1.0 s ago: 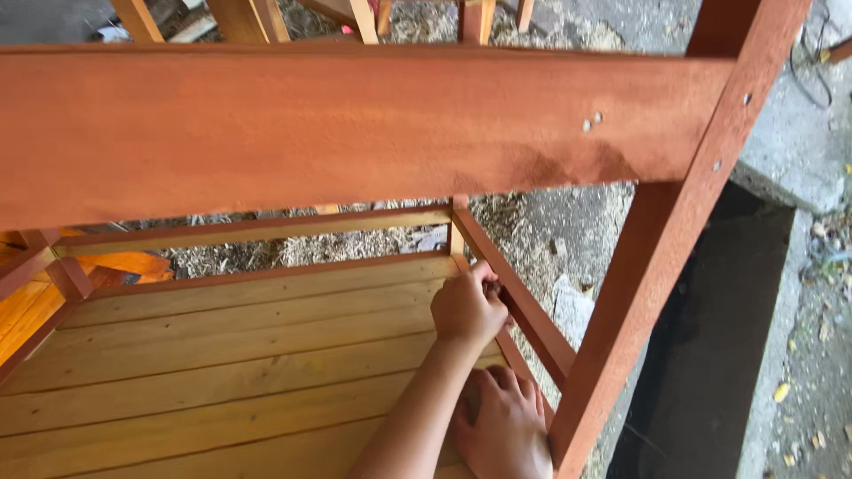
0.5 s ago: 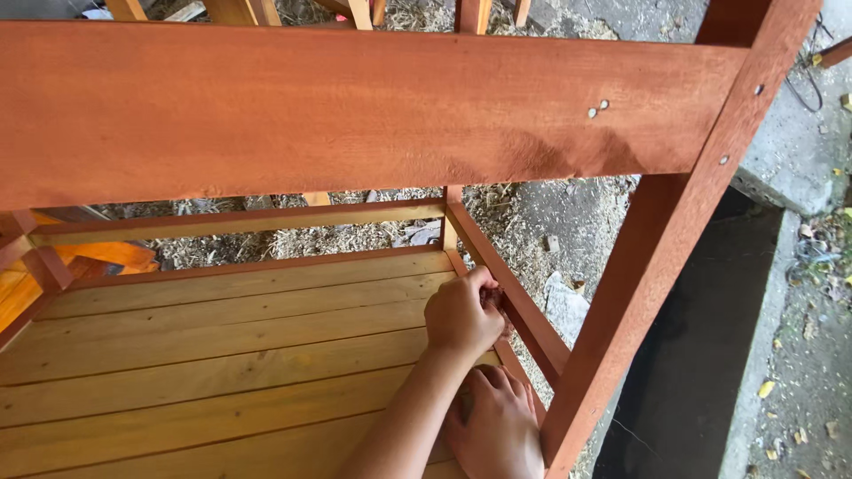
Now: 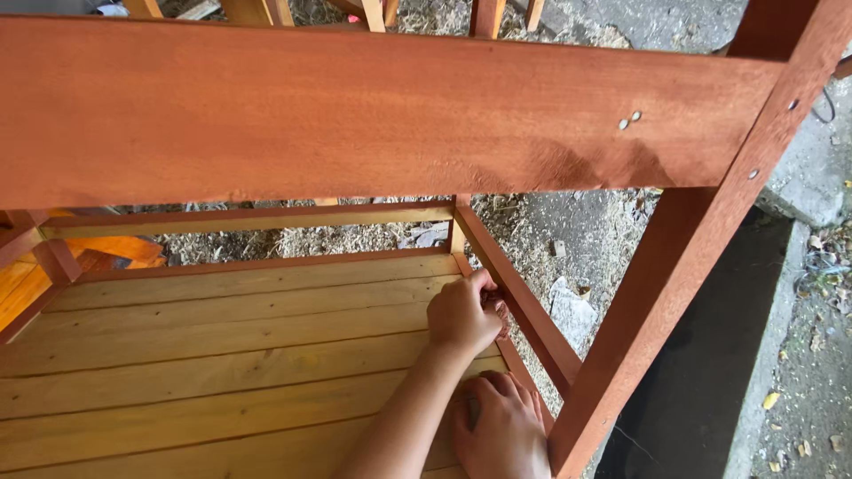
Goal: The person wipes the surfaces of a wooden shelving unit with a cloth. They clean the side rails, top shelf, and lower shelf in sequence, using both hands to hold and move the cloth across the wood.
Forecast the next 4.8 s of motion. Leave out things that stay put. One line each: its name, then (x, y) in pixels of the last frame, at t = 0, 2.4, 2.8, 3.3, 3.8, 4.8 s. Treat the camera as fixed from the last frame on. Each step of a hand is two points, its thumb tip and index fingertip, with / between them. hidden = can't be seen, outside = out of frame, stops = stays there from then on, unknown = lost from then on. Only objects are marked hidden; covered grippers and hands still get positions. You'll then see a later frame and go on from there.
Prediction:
reddish-brown cloth: (493, 302) (519, 342) (458, 240) (473, 262) hidden hidden
left hand: (500, 302)/(496, 291) (519, 319)/(522, 312) (444, 222)/(460, 219) (492, 278)/(464, 265) (469, 236)/(448, 223) (445, 248)/(441, 252)
right hand: (461, 407)/(467, 379) (521, 337)/(524, 303) (465, 341)/(515, 329) (453, 353)/(514, 327) (443, 361)/(499, 329) (448, 359)/(495, 324)

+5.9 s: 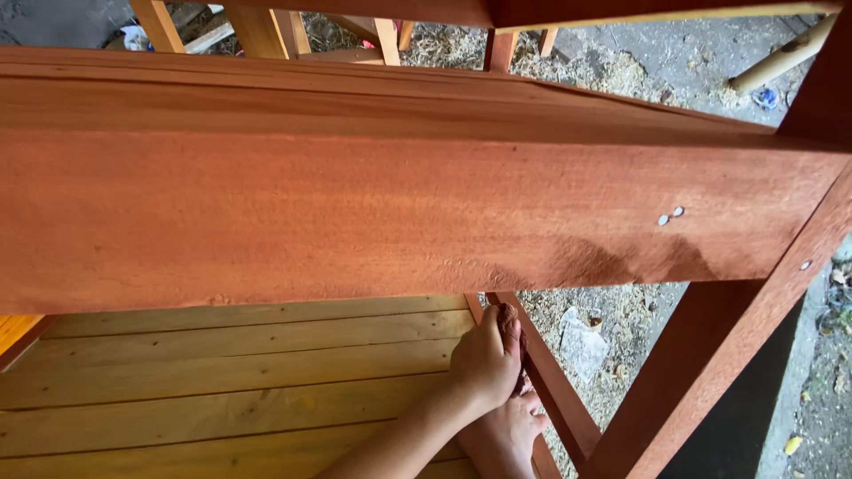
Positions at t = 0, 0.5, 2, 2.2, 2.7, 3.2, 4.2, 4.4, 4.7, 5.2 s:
reddish-brown cloth: (513, 339) (507, 318) (475, 239) (478, 234) (479, 223) (517, 212) (490, 237) (488, 237) (539, 205) (491, 224)
left hand: (509, 321)/(503, 323) (506, 288)/(501, 304) (403, 321)/(394, 271) (407, 319)/(397, 269) (408, 318)/(404, 271) (412, 298)/(398, 264) (420, 304)/(415, 283) (420, 303)/(415, 282) (421, 302)/(409, 271) (420, 308)/(406, 276)
right hand: (452, 397)/(507, 364) (462, 383)/(510, 352) (471, 235)/(484, 214) (474, 223)/(485, 211) (472, 224)/(488, 197) (499, 193)/(521, 185) (485, 223)/(509, 214) (485, 220)/(503, 213) (531, 181)/(540, 187) (476, 218)/(489, 213)

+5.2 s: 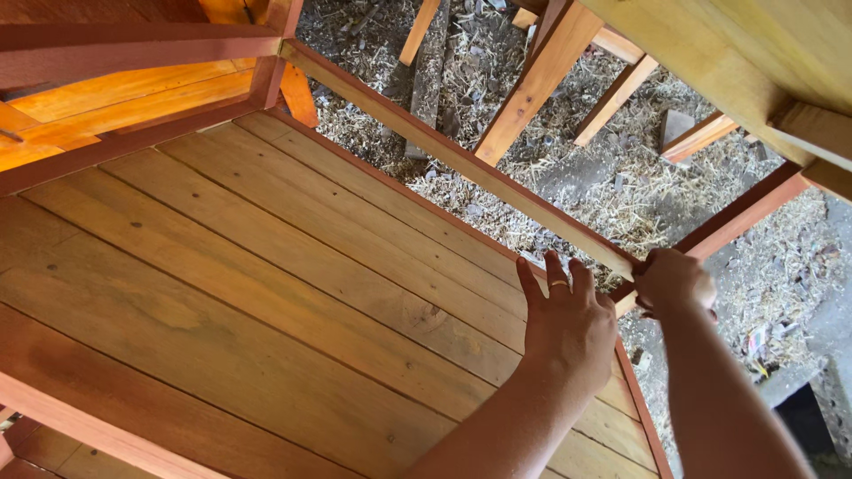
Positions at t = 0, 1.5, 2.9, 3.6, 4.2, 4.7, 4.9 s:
reddish-brown cloth: (644, 286) (675, 263) (617, 312) (592, 309) (597, 301) (594, 319) (594, 328)
left hand: (589, 339)/(584, 297) (576, 338)/(565, 296) (560, 337)/(552, 299) (540, 355)/(542, 313) (539, 364)/(544, 325) (548, 374)/(581, 323) (538, 364)/(559, 319)
right hand: (634, 271)/(647, 274) (645, 292)/(645, 279) (619, 299)/(659, 312) (596, 302)/(623, 305) (585, 298)/(628, 296) (614, 292)/(627, 284) (610, 298)/(624, 289)

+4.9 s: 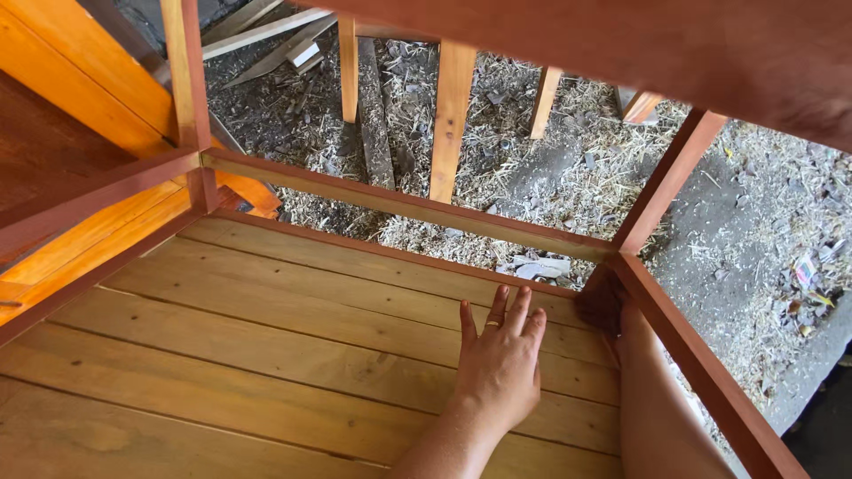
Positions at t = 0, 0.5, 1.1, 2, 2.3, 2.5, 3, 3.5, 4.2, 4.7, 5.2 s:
reddish-brown cloth: (600, 303) (583, 304) (582, 302) (582, 303) (593, 312) (581, 318) (594, 310) (600, 314) (601, 315) (592, 295) (594, 294)
left hand: (529, 359)/(538, 307) (556, 323)/(564, 281) (539, 319)/(548, 271) (534, 320)/(548, 268) (532, 327)/(541, 287) (531, 329)/(528, 320) (531, 326)/(535, 299) (533, 327)/(535, 297) (531, 325)/(534, 290) (532, 320)/(538, 284) (528, 320)/(537, 283)
right hand: (605, 268)/(618, 255) (595, 267)/(605, 259) (594, 285)/(621, 263) (596, 272)/(606, 265) (606, 284)/(616, 277) (600, 273)/(611, 266) (604, 285)/(616, 278) (603, 296)/(614, 290) (604, 294)/(626, 294) (600, 268)/(626, 267) (603, 261)/(628, 258)

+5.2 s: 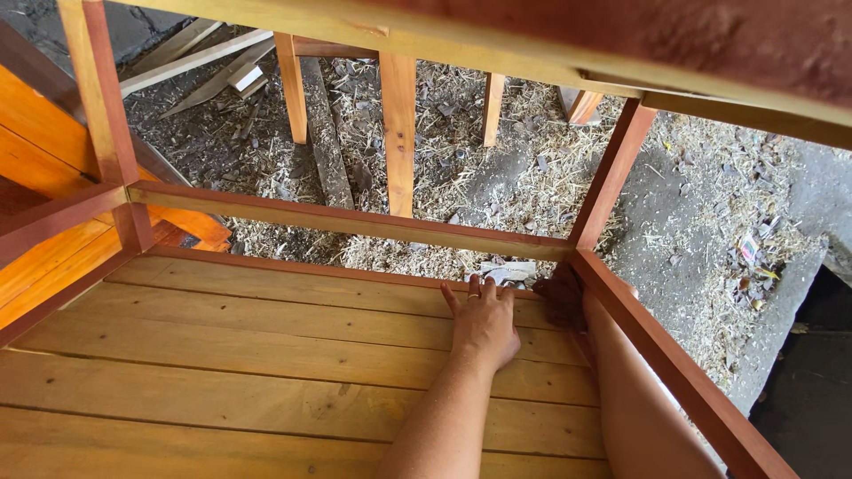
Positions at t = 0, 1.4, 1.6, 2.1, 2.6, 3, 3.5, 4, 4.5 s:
reddish-brown cloth: (560, 294) (565, 310) (565, 313) (563, 328) (563, 343) (469, 367) (432, 396) (444, 404) (413, 455)
left hand: (500, 327)/(505, 290) (499, 327)/(502, 289) (501, 327)/(503, 288) (447, 338)/(438, 307) (358, 369)/(346, 332) (355, 351)/(346, 313) (365, 367)/(359, 331) (285, 414)/(280, 368) (371, 427)/(373, 384)
right hand: (565, 262)/(588, 256) (554, 267)/(576, 252) (556, 278)/(574, 260) (549, 325)/(576, 309) (552, 345)/(577, 336) (472, 373)/(486, 347) (433, 415)/(450, 377) (447, 424)/(462, 383) (472, 416)/(458, 392)

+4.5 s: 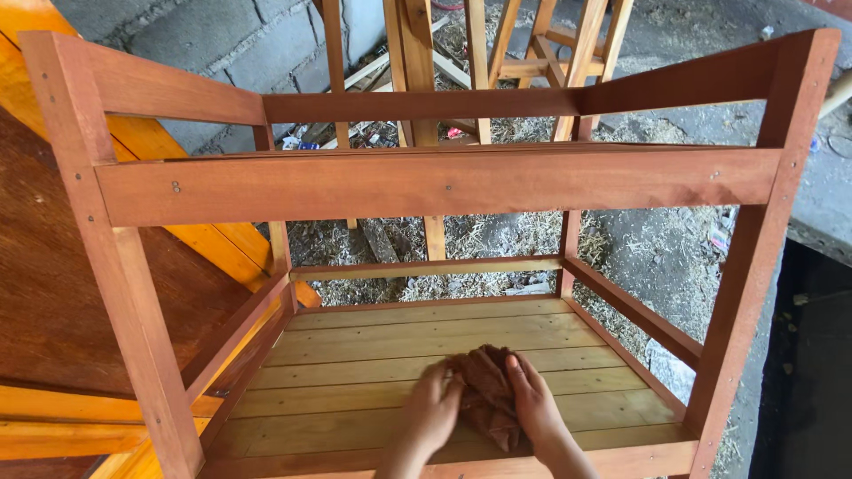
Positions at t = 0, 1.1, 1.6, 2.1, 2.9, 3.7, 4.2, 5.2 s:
reddish-brown cloth: (486, 391) (502, 380) (504, 374) (522, 387) (484, 401) (487, 151) (480, 156) (525, 344)
left hand: (460, 372)/(453, 355) (476, 363)/(487, 346) (479, 351)/(485, 350) (399, 394)/(386, 371) (368, 395)/(353, 366) (409, 239)/(391, 142) (405, 246)/(384, 151) (411, 471)/(357, 334)
right hand: (515, 362)/(504, 356) (527, 383)/(517, 347) (521, 384)/(519, 350) (528, 397)/(520, 357) (476, 406)/(487, 368) (465, 170)/(503, 119) (470, 167)/(504, 131) (509, 376)/(564, 299)

